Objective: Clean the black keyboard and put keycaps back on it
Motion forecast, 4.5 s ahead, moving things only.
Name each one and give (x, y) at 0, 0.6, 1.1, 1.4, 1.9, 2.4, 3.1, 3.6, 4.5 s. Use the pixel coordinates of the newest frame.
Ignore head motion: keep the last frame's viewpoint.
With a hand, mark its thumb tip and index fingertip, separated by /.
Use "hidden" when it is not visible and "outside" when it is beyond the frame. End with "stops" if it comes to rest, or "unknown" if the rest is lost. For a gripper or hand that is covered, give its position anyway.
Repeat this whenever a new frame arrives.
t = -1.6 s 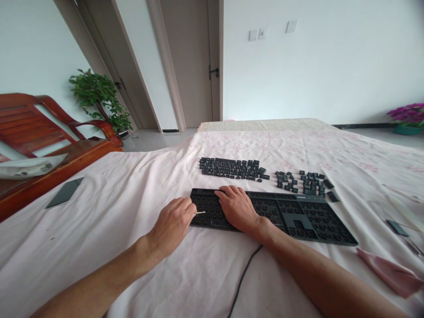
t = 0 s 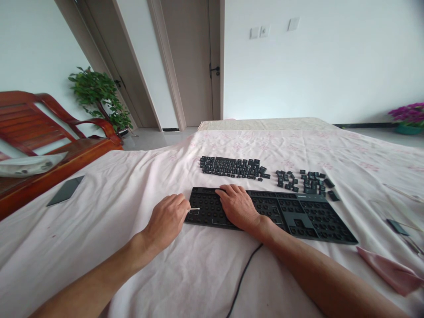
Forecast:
cotton swab: (194, 209) (192, 213) (185, 196) (185, 200) (193, 210) (215, 211) (208, 202) (209, 203) (236, 191)
left hand: (187, 207)/(186, 215) (183, 210)/(182, 216) (180, 196)/(179, 201) (178, 199)/(177, 203) (184, 207)/(183, 212) (205, 207)/(204, 211) (199, 200)/(199, 202) (200, 200)/(200, 202) (231, 191)/(229, 193)
right hand: (223, 198)/(216, 192) (222, 198)/(216, 192) (223, 198)/(216, 192) (223, 199)/(216, 192) (223, 198)/(216, 192) (223, 199)/(216, 192) (226, 191)/(217, 186) (229, 186)/(220, 181) (243, 169)/(235, 164)

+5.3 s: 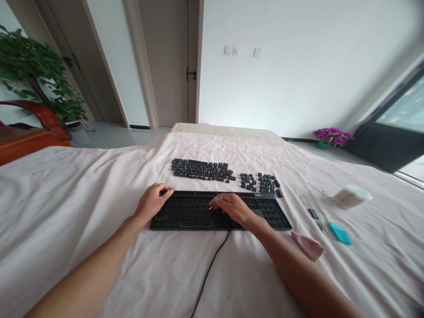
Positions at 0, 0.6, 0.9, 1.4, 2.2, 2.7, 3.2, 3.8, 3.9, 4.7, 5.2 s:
cotton swab: (215, 204) (221, 202) (211, 212) (229, 211) (231, 213) (250, 204) (256, 200) (251, 205) (258, 206) (274, 243) (274, 243)
pink cleaning cloth: (309, 246) (309, 246) (309, 246) (309, 246) (309, 246) hidden hidden hidden hidden (303, 243) (254, 208)
right hand: (215, 197)/(210, 205) (226, 198)/(227, 209) (217, 207)/(220, 218) (235, 204)/(239, 216) (239, 208)/(245, 221) (256, 201)/(260, 211) (263, 200)/(267, 208) (261, 203)/(259, 207) (266, 205)/(264, 209) (298, 233)/(307, 244) (251, 201)/(244, 204)

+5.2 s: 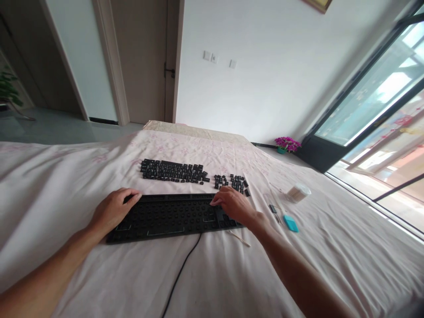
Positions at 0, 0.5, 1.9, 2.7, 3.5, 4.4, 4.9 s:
pink cleaning cloth: (224, 208) (226, 208) (212, 209) (230, 217) (251, 210) (292, 222) (296, 223)
right hand: (223, 201)/(216, 204) (228, 201)/(222, 205) (217, 204)/(215, 210) (230, 200)/(224, 195) (257, 195)/(252, 187) (289, 214)/(287, 211) (256, 249)/(256, 252)

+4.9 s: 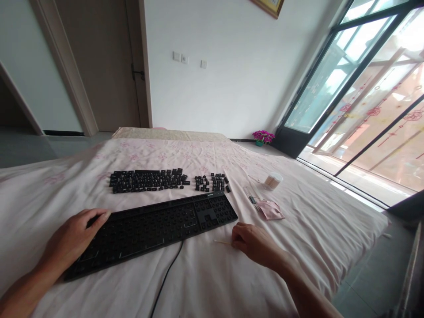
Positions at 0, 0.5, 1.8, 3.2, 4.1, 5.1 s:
cotton swab: (224, 243) (258, 191) hidden hidden hidden hidden
left hand: (108, 214)/(109, 214) (108, 212)/(110, 214) (113, 207)/(116, 208) (108, 207)/(114, 207) (95, 204)/(102, 200) (89, 200)/(95, 196)
right hand: (238, 243)/(238, 245) (256, 192)/(255, 193) (231, 196)/(228, 194) (189, 199)/(184, 197) (133, 195)/(130, 197) (112, 186)/(113, 188)

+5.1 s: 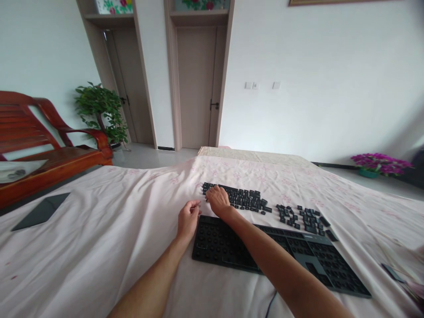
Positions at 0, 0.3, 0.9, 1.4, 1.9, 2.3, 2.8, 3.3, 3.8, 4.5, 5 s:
black keycap: (207, 200) (206, 200) (204, 206) (203, 209) (200, 217) stops
left hand: (199, 205)/(200, 202) (199, 205)/(200, 202) (205, 204)/(204, 204) (202, 203)/(200, 206) (200, 210)/(199, 209) (203, 213)/(201, 213) (201, 219)/(201, 215) (202, 217)/(201, 216) (200, 219)/(200, 216) (194, 249)/(202, 216) (193, 250)/(201, 215)
right hand: (209, 197)/(208, 198) (207, 198)/(206, 200) (207, 206)/(204, 206) (206, 209)/(204, 210) (203, 217)/(205, 218) (203, 217)/(204, 219) (203, 217)/(203, 217) (202, 218)/(204, 217) (203, 218)/(203, 218) (202, 217)/(203, 218) (204, 215)/(204, 216)

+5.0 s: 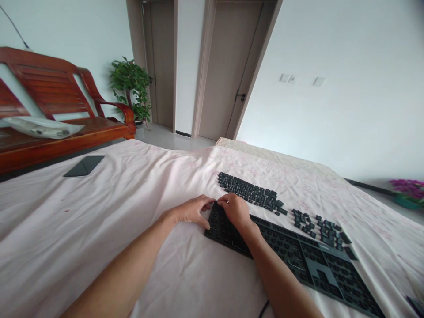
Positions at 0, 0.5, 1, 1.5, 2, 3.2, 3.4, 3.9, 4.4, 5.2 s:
left hand: (207, 229)/(217, 201) (207, 229)/(216, 201) (217, 209)/(218, 195) (218, 201)/(217, 195) (217, 202)/(218, 197) (218, 205)/(220, 201) (219, 206)/(222, 202) (219, 207)/(222, 204) (217, 206)/(220, 202) (214, 197)/(213, 197)
right hand: (220, 201)/(219, 202) (220, 203)/(219, 206) (217, 198)/(217, 202) (219, 199)/(220, 202) (219, 198)/(219, 203) (216, 204)/(217, 206) (216, 206)/(217, 207) (217, 207)/(217, 207) (220, 204)/(216, 206) (218, 201)/(213, 193)

